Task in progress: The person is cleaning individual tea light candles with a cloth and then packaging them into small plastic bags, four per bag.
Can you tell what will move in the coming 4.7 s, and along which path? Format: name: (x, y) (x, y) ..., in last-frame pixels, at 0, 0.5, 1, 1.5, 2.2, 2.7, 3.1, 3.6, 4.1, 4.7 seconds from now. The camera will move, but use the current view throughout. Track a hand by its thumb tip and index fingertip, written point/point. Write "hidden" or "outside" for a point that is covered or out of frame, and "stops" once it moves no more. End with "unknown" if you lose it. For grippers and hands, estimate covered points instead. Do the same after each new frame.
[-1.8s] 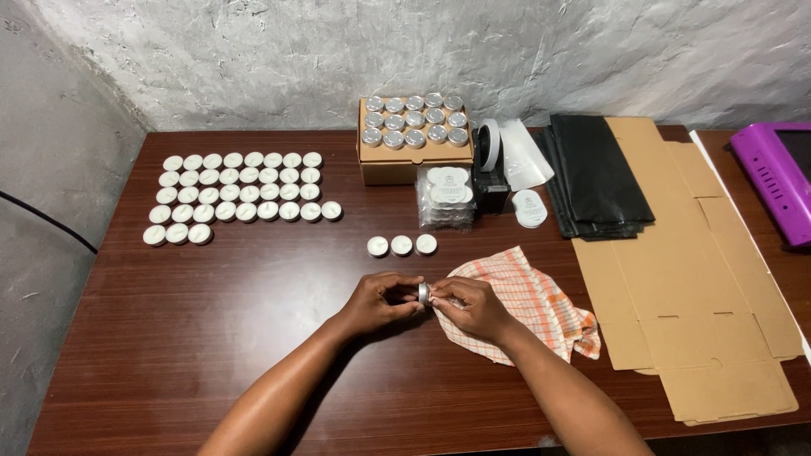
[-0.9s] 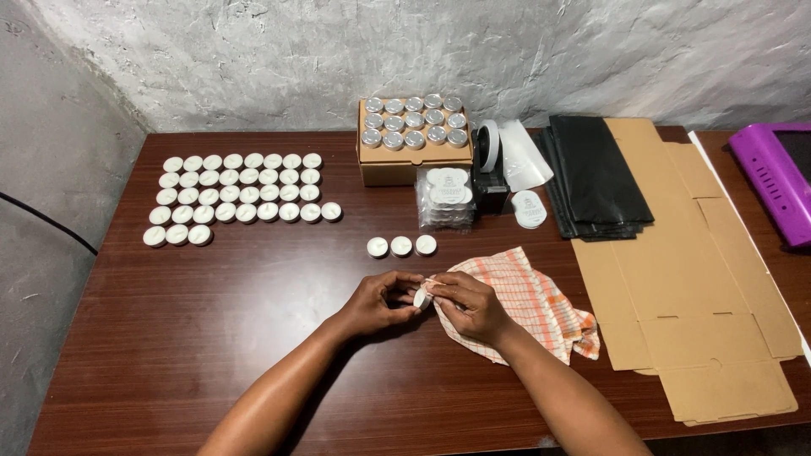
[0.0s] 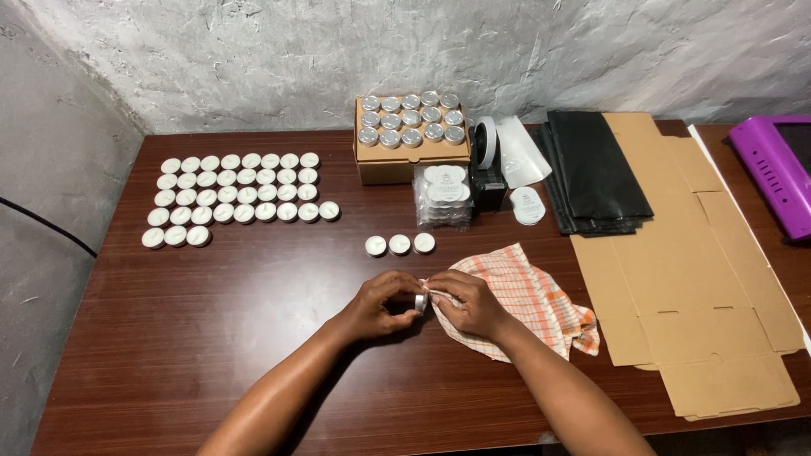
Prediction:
white tea light candle: (419, 301) (415, 291) (417, 289) (422, 297) (420, 293) (416, 286) (418, 289) (397, 270) (348, 243) (350, 247)
left hand: (420, 312)/(425, 288) (420, 303)/(410, 283) (420, 299)/(417, 279) (419, 308)/(423, 277) (421, 304)/(419, 284) (418, 295)/(418, 278) (418, 298)/(423, 280) (400, 281)/(400, 259) (351, 255)/(344, 223) (352, 259)/(348, 228)
right hand: (432, 297)/(424, 288) (433, 302)/(429, 293) (432, 304)/(432, 297) (435, 291)/(430, 285) (432, 294)/(428, 286) (431, 302)/(428, 296) (436, 295)/(433, 287) (445, 286)/(442, 278) (454, 278)/(451, 271) (462, 273)/(457, 268)

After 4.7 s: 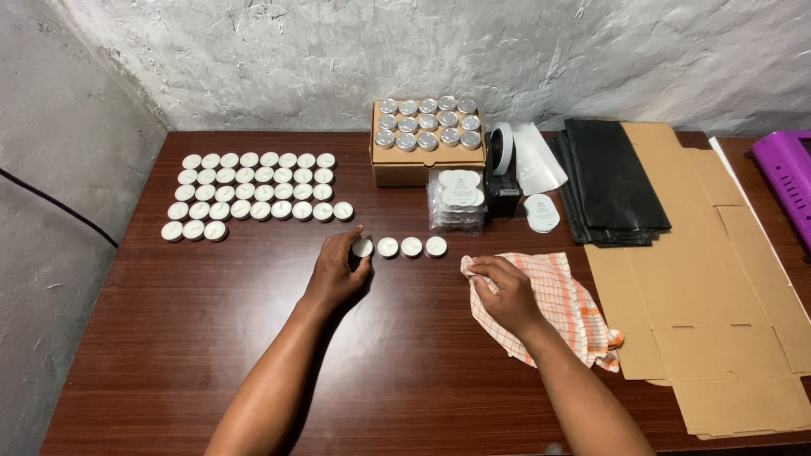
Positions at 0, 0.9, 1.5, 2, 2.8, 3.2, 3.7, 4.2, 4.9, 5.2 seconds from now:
small clear plastic bag: hidden hidden hidden (535, 162) (536, 161) (542, 164) (556, 180) (416, 302) (404, 313) (402, 307)
left hand: (364, 259)/(361, 228) (339, 269)/(329, 274) (338, 271)/(329, 274) (339, 271)/(334, 274) (339, 271)/(334, 275) (338, 270)/(331, 276) (331, 267)/(325, 276) (363, 284)/(363, 274) (383, 293)/(384, 284) (395, 302)/(390, 280)
right hand: (473, 278)/(468, 273) (488, 268)/(483, 263) (525, 251)/(523, 244) (547, 188)/(561, 180) (562, 184)/(558, 186) (566, 191)/(568, 189) (596, 182)/(597, 183) (447, 283)/(442, 280) (429, 302)/(437, 257) (426, 296)/(435, 254)

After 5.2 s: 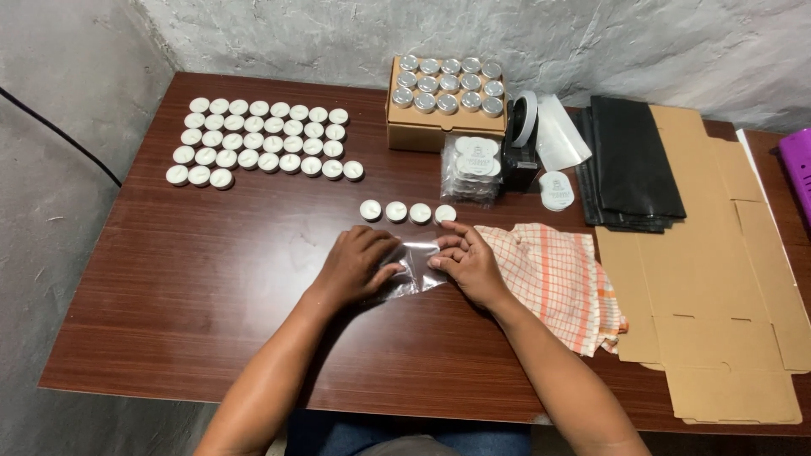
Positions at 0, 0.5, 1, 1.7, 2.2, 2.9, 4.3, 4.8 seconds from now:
white tea light candle: (445, 214) (445, 214) (445, 214) (445, 223) (428, 254) (422, 260) (408, 272) (401, 290)
small clear plastic bag: (408, 271) (403, 278) (390, 274) stops
left hand: (402, 266)/(398, 244) (398, 256)/(400, 248) (384, 247)/(382, 246) (384, 248)/(379, 250) (386, 251)/(383, 251) (405, 304)/(404, 242) (396, 307)/(401, 252) (396, 307)/(399, 251)
right hand: (433, 263)/(445, 221) (426, 270)/(430, 226) (456, 235)/(460, 217) (440, 238)/(454, 220) (433, 271)/(431, 245) (434, 272)/(432, 255) (418, 285)/(418, 263) (425, 283)/(411, 273)

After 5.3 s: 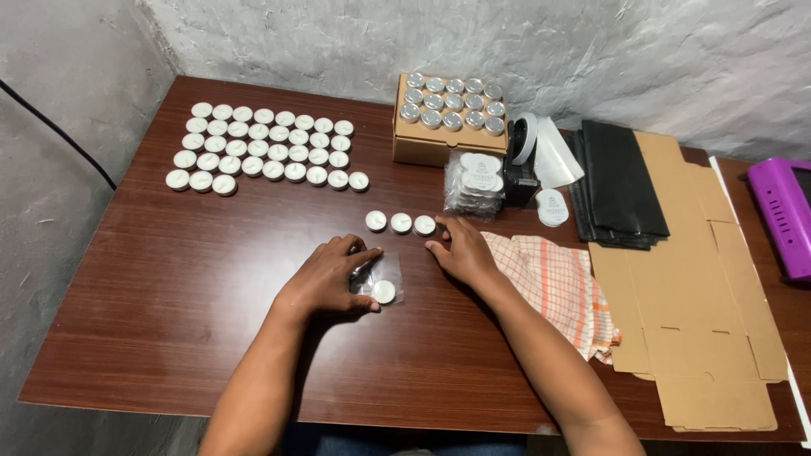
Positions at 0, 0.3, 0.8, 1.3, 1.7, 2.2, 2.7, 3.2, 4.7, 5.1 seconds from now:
white tea light candle: (400, 223) (400, 223) (400, 223) (400, 223) (400, 223) (400, 223) (400, 223) (407, 228) (418, 263) (412, 261)
white tea light candle: (424, 224) (425, 226) (422, 262) (414, 261) (406, 261) (368, 252) (350, 249) (360, 253) (398, 259) (394, 259)
white tea light candle: (384, 291) (382, 288) (396, 281) (404, 282) (404, 281) (366, 274) (348, 271) (357, 274) (401, 282) (400, 282)
small clear plastic bag: (378, 279) (376, 276) (388, 270) (396, 271) (395, 273) (360, 264) (342, 261) (351, 264) (391, 272) (392, 271)
left hand: (381, 310)/(380, 253) (379, 310)/(379, 253) (390, 299)/(388, 250) (396, 303)/(397, 255) (397, 300)/(394, 256) (355, 290)/(358, 245) (342, 292)/(341, 242) (350, 295)/(349, 245) (392, 302)/(400, 254) (393, 300)/(398, 256)
right hand: (431, 246)/(437, 220) (425, 242)/(432, 221) (424, 278)/(426, 255) (418, 279)/(425, 250) (417, 277)/(423, 253) (431, 254)/(432, 243) (406, 240)/(410, 209) (408, 245)/(413, 223) (427, 278)/(426, 249) (422, 274)/(425, 250)

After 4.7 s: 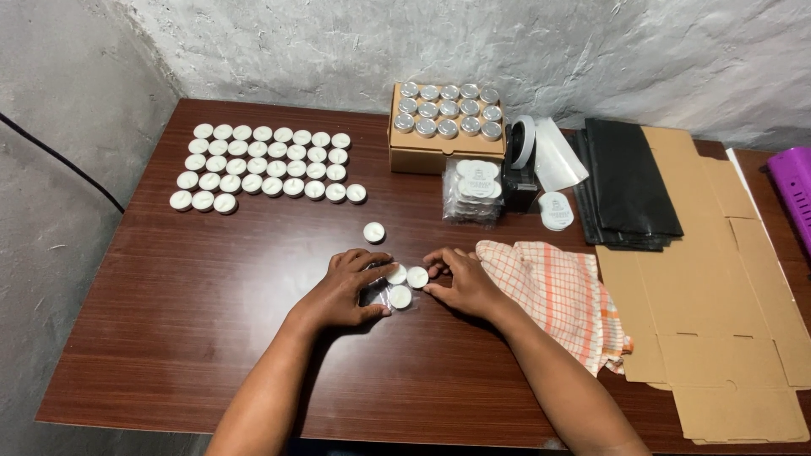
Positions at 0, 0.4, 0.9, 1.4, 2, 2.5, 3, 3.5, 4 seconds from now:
white tea light candle: (374, 232) (374, 232) (374, 232) (374, 232) (374, 232) (373, 232) (409, 263) (419, 286) (414, 289)
white tea light candle: (417, 276) (411, 274) (400, 273) (363, 264) (325, 250) (335, 251) (372, 259) (400, 268) (406, 269)
white tea light candle: (395, 274) (391, 274) (378, 272) (342, 263) (307, 254) (316, 252) (353, 258) (380, 266) (386, 268)
white tea light candle: (399, 296) (398, 296) (391, 293) (356, 284) (325, 271) (333, 271) (367, 279) (392, 289) (392, 289)
small clear plastic bag: (389, 286) (390, 286) (383, 285) (349, 274) (317, 262) (325, 263) (359, 269) (386, 279) (392, 279)
left hand: (390, 317)/(398, 268) (392, 316)/(397, 270) (384, 315)/(388, 267) (348, 305)/(350, 256) (318, 291)/(312, 243) (327, 289)/(321, 243) (358, 295)/(357, 254) (389, 304)/(386, 263) (396, 306)/(394, 265)
right hand: (427, 291)/(425, 261) (422, 286)/(425, 262) (419, 280)/(422, 260) (438, 264)/(440, 255) (414, 255)/(414, 239) (375, 250)/(380, 224) (412, 280)/(416, 256) (424, 302)/(422, 277) (426, 297)/(424, 275)

